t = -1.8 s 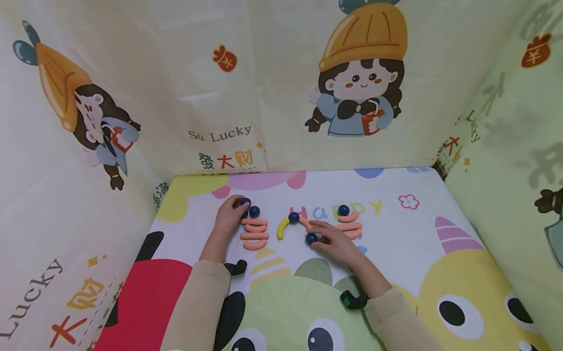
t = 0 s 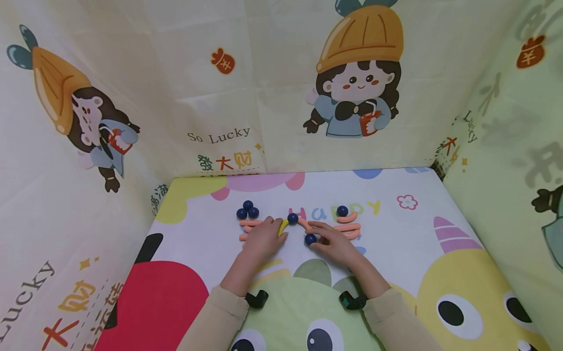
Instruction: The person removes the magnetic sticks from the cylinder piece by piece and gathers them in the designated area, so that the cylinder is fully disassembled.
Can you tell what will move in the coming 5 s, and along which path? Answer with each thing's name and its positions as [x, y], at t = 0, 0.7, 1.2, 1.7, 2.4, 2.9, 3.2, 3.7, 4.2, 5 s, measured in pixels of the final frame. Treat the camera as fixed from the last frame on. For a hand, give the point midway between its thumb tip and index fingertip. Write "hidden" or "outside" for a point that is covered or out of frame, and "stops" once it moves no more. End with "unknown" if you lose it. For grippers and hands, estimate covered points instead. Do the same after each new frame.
yellow curved magnetic stick: [282, 227] [283, 227] [285, 222] [278, 224] [266, 241] [256, 252] stops
left hand: [284, 228] [284, 228] [287, 226] [284, 220] [259, 233] [247, 248] [246, 250] [245, 250] [246, 244] [288, 214]

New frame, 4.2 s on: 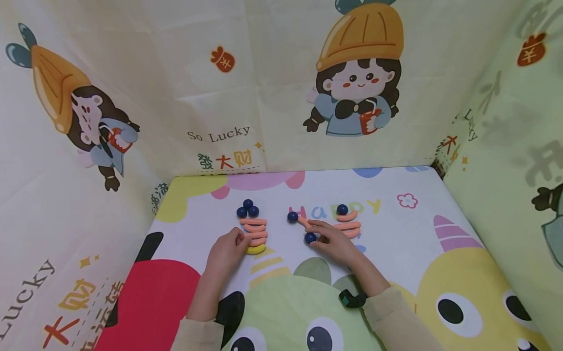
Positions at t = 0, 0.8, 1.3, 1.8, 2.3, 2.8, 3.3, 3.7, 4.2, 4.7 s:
dark blue magnetic ball: [293, 217] [293, 217] [293, 216] [292, 216] [284, 210] [251, 197] [233, 202] [235, 203] stops
left hand: [246, 243] [288, 213] [297, 216] [297, 217] [289, 212] [255, 196] [235, 201] [235, 202] [233, 198] [269, 201]

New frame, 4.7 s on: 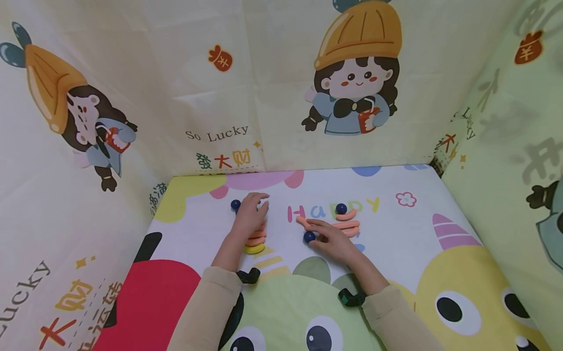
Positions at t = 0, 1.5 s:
pink curved magnetic stick: [304, 222] [290, 216]
left hand: [267, 200] [286, 218]

